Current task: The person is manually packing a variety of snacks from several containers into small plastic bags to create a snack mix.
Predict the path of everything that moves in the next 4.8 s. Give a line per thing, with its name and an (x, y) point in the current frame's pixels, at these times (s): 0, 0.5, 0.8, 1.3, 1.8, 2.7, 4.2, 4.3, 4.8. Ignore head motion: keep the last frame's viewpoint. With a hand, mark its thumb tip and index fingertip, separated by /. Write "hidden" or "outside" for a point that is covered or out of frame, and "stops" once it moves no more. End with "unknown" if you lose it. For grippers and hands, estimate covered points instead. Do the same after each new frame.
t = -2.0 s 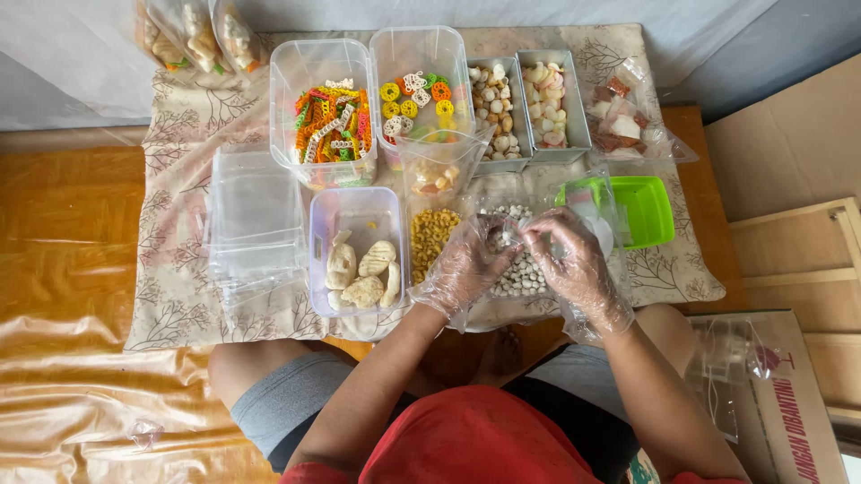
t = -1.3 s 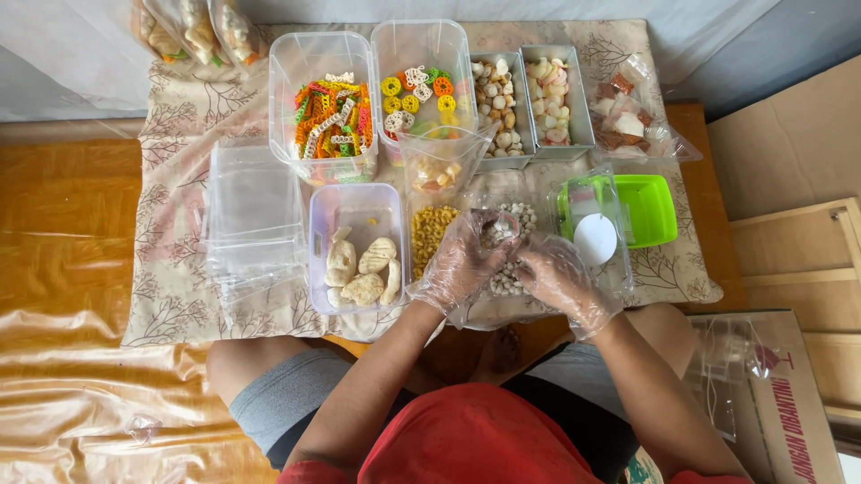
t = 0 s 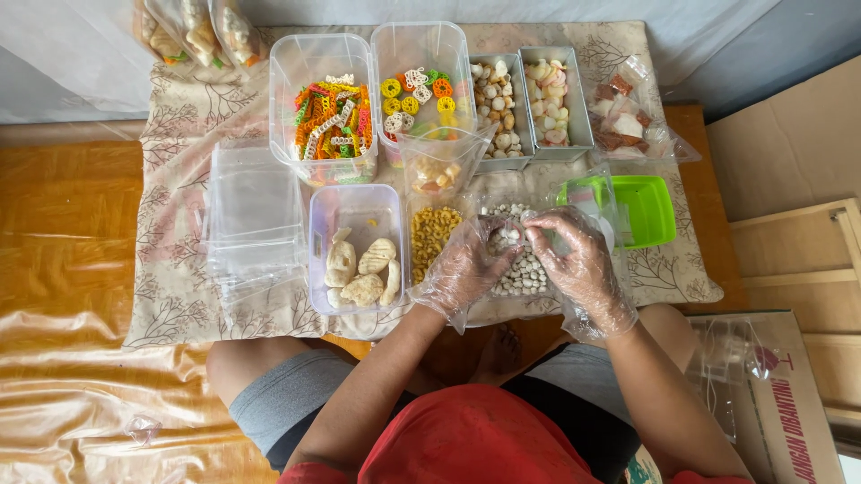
small clear bag of white snack balls: (504, 238) (500, 239) (499, 241) (498, 244) (490, 277) (450, 298) (473, 135) (464, 120) (438, 150)
clear clamshell lid with round white label: (597, 231) (597, 232) (595, 233) (583, 222) (530, 240) (516, 244) stops
left hand: (522, 245)/(500, 224) (517, 253)/(502, 225) (517, 248)/(500, 229) (507, 258)/(496, 237) (481, 264)/(481, 256) (442, 294)/(433, 287) (413, 281)/(419, 283) stops
right hand: (529, 231)/(527, 229) (522, 247)/(515, 242) (517, 249)/(512, 237) (518, 250)/(517, 224) (502, 272)/(500, 264) (460, 291)/(466, 291) (493, 127)/(497, 123) (490, 117)/(493, 110) (455, 126)/(449, 121)

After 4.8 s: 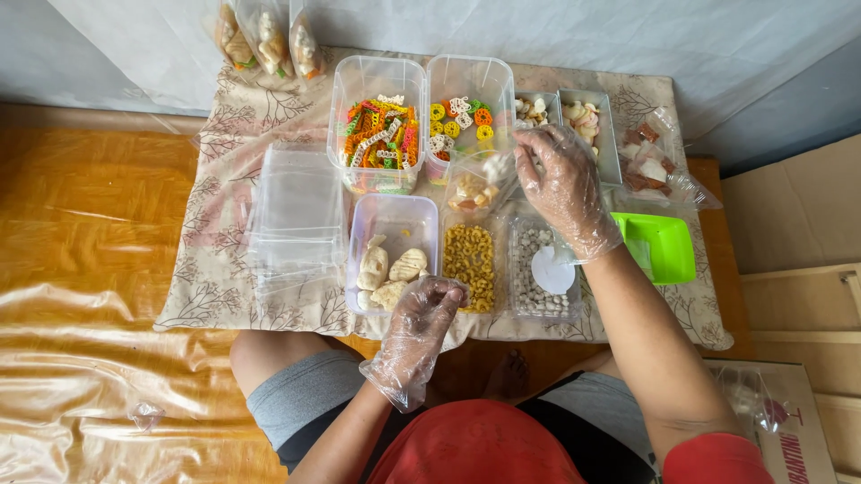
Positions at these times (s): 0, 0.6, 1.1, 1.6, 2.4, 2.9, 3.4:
clear pouch filled with mixed snacks: (476, 184) (484, 181) (515, 186) (521, 253) (526, 288) (523, 303) (513, 325)
left hand: (461, 286)/(465, 291) (458, 281)/(462, 286) (413, 245)/(437, 248) (429, 256)/(432, 229) (489, 286)/(486, 256) (512, 270)/(506, 266) (526, 290)/(522, 292)
right hand: (518, 146)/(513, 140) (518, 159)/(517, 158) (567, 168)/(564, 173) (653, 212)/(601, 198) (597, 269)/(593, 254) (603, 287)/(623, 234) (602, 309)/(602, 306)

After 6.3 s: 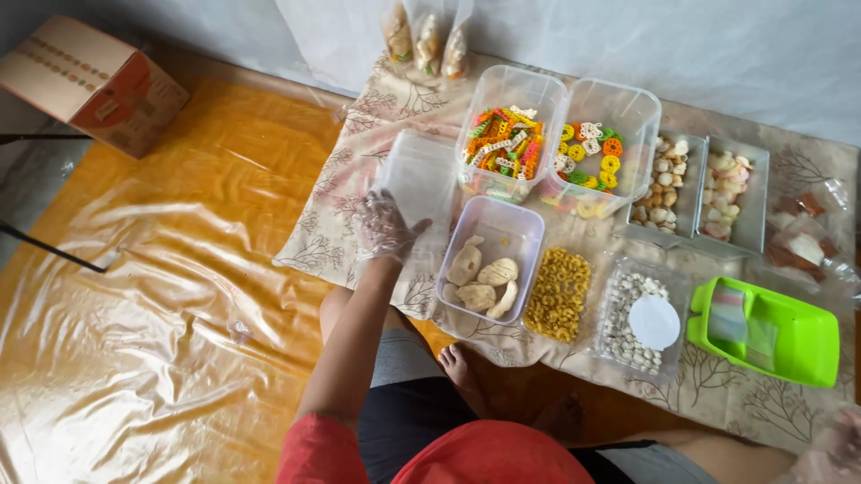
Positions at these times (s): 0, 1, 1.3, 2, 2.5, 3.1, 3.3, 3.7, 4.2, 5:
clear plastic zip pouch: (414, 188) (532, 266) (602, 327) (593, 355) (584, 338) (573, 358) (590, 371) (574, 313) (604, 329) (567, 364)
left hand: (431, 221)/(384, 191) (469, 261)/(478, 250) (515, 296)/(522, 261) (551, 305)/(569, 303) (589, 366)/(565, 281) (547, 318)/(582, 315) (554, 332)/(588, 319) (636, 395)/(655, 346) (658, 448)/(693, 386) (521, 323)/(508, 281)

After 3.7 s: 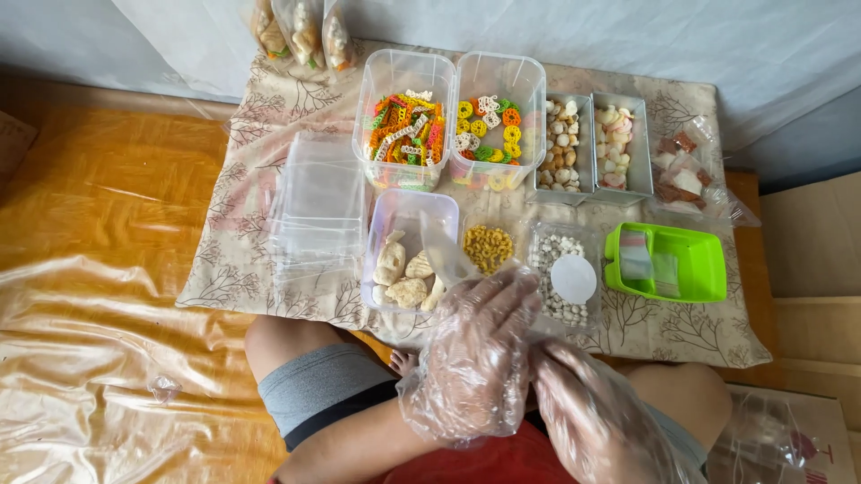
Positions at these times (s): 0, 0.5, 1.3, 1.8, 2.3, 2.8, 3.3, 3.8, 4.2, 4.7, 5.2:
clear plastic zip pouch: (471, 282) (503, 291) (481, 333) (466, 357) (289, 291) (281, 291) (286, 287) (286, 287) (294, 289) stops
left hand: (537, 348)/(539, 298) (564, 391)/(585, 325) (429, 304)/(412, 265) (440, 421)/(460, 295) (259, 239)/(323, 245) (235, 276)/(253, 237) (242, 276)/(260, 242) (243, 273)/(259, 241) (249, 272)/(271, 237) stops
right hand: (535, 391)/(524, 360) (508, 390)/(505, 352) (507, 377)/(474, 337) (472, 383)/(444, 389) (424, 186)/(404, 182) (418, 116)/(410, 119) (416, 119)/(416, 123) (407, 130)/(410, 132) (416, 146)/(410, 144) (410, 150)/(411, 147) (408, 150)/(413, 148)

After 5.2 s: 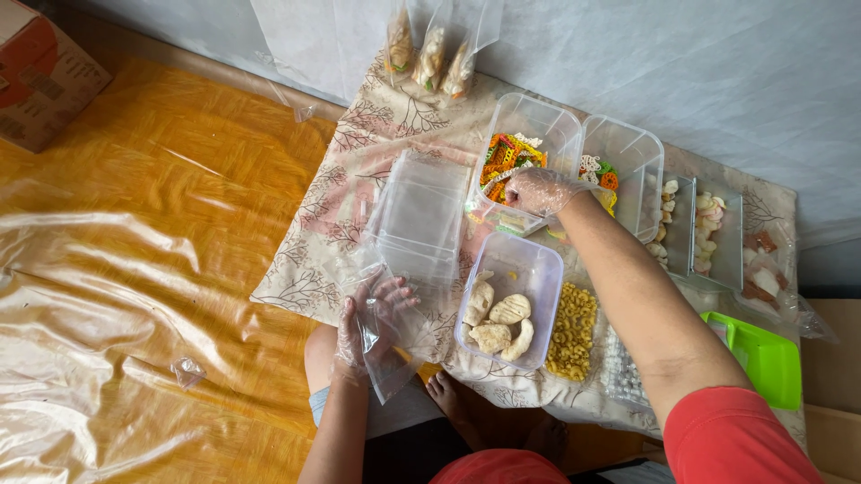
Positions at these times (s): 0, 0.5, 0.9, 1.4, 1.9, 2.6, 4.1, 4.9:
clear plastic zip pouch: (387, 327) (386, 327) (384, 327) (394, 331) (412, 332) (411, 324) (434, 301) (461, 328)
white lattice snack stick: hidden hidden (507, 189) (427, 210) hidden hidden hidden hidden
yellow lattice snack stick: hidden hidden hidden hidden hidden hidden (477, 254) (483, 333)
left hand: (349, 300)/(378, 266) (349, 300)/(378, 267) (348, 302)/(374, 270) (374, 325)/(391, 265) (448, 346)/(431, 274) (437, 360)/(416, 279) (458, 326)/(431, 257) (481, 367)/(437, 262)
right hand: (513, 206)/(516, 205) (507, 200)/(510, 199) (505, 174)/(505, 172) (435, 192)/(432, 188) (434, 289)/(440, 287) (533, 174)/(528, 171) (483, 254)/(493, 232) (600, 224)/(591, 223)

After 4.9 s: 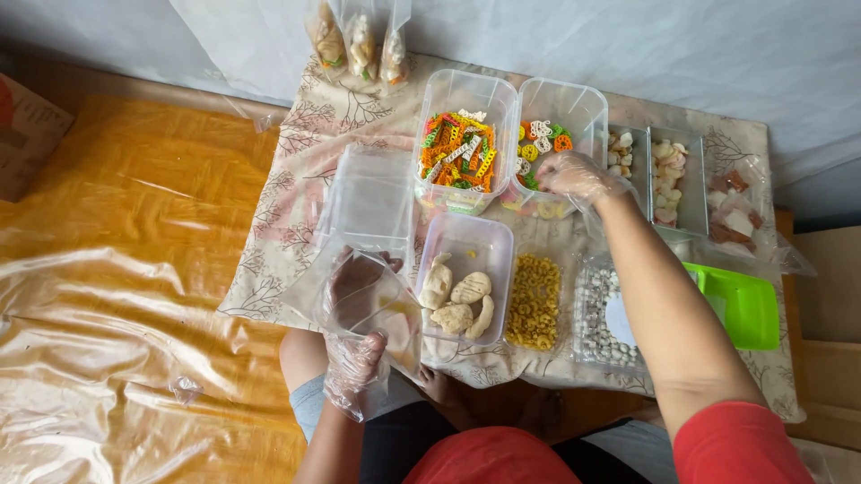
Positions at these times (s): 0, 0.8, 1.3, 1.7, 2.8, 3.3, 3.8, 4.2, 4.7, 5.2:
clear plastic zip pouch: (374, 307) (428, 267) (438, 263) (442, 259) (480, 269) (469, 272) (463, 281) (462, 279) (461, 278) (472, 280)
yellow lattice snack stick: (397, 308) (453, 279) (463, 273) (466, 270) hidden (471, 280) (463, 292) (460, 289) (459, 289) (470, 291)
left hand: (390, 340)/(350, 246) (416, 283)/(407, 218) (430, 270)/(422, 211) (432, 262)/(425, 202) (509, 299)/(449, 233) (501, 295)/(447, 242) (491, 306)/(440, 254) (496, 311)/(429, 252) (503, 309)/(434, 249) (504, 318)/(455, 257)
right hand: (544, 182)/(538, 183) (516, 187)/(512, 184) (526, 197)/(519, 186) (534, 167)/(527, 164) (622, 197)/(625, 183) (593, 211)/(592, 182) (599, 199)/(599, 181) (595, 201)/(591, 184) (600, 193)/(598, 176) (591, 199)/(588, 190)

